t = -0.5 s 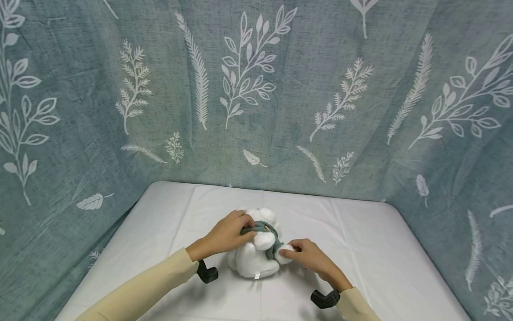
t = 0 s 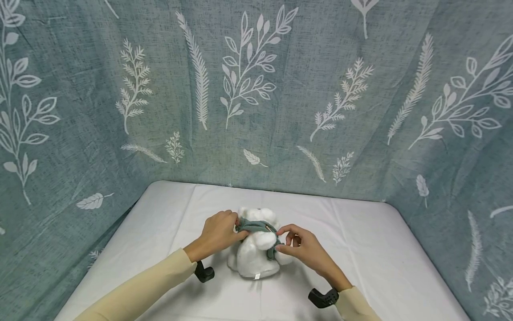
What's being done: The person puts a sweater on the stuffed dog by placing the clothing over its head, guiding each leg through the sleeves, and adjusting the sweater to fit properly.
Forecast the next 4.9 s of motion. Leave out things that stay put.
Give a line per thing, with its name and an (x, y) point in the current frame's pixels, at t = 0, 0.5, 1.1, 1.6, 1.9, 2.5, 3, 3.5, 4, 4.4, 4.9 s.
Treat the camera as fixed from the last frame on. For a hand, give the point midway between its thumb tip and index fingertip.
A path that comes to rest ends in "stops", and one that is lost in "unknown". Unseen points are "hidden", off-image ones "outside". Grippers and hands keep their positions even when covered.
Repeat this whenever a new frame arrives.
left hand: (250, 229) (254, 228) (256, 222) (260, 224) (257, 227) (249, 226) (249, 226) (252, 229) (249, 223) (255, 229) (250, 224)
right hand: (281, 238) (270, 237) (261, 233) (263, 232) (261, 230) (273, 242) (268, 232) (266, 241) (268, 243) (262, 235) (265, 231)

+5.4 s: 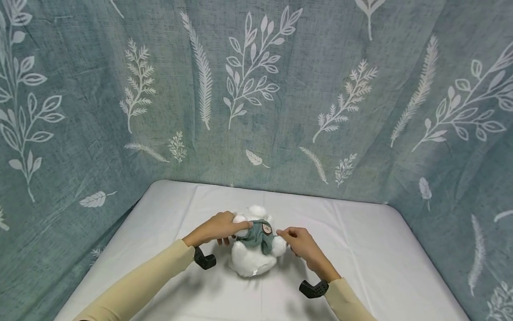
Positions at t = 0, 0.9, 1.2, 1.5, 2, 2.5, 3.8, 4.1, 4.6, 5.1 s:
white stuffed dog: (256, 242) (256, 237) (258, 224) (257, 225) (257, 231) (256, 234) (260, 236) (258, 237) stops
green dog sweater: (256, 236) (256, 236) (258, 238) (259, 241) (259, 249) (259, 253) (260, 251) (259, 252) (263, 247) (263, 246)
left hand: (253, 226) (255, 226) (257, 223) (258, 222) (260, 225) (259, 230) (274, 218) (271, 218) stops

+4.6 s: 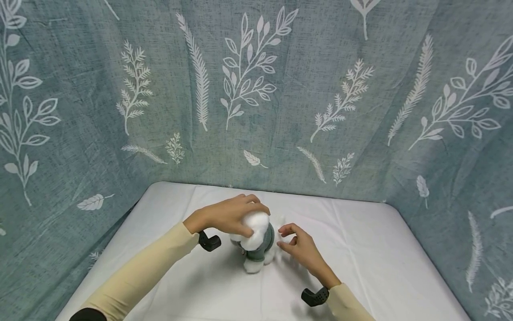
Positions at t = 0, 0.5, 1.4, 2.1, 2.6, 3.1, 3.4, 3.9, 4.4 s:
right hand: (283, 235) (283, 234) (274, 233) (289, 246) (276, 229) (279, 232) (274, 229) (281, 234) (283, 252)

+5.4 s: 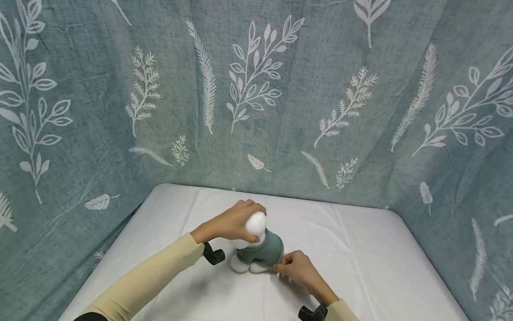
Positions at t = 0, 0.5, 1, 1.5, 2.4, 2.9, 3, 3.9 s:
white stuffed dog: (256, 242) (256, 241) (256, 241) (255, 238) (256, 238) (261, 234) (263, 231) (271, 231)
left hand: (268, 224) (268, 223) (269, 223) (254, 201) (253, 223) (259, 224) (260, 225) (269, 229)
right hand: (283, 265) (288, 239) (289, 242) (289, 242) (262, 255) (269, 243) (273, 240) (285, 233)

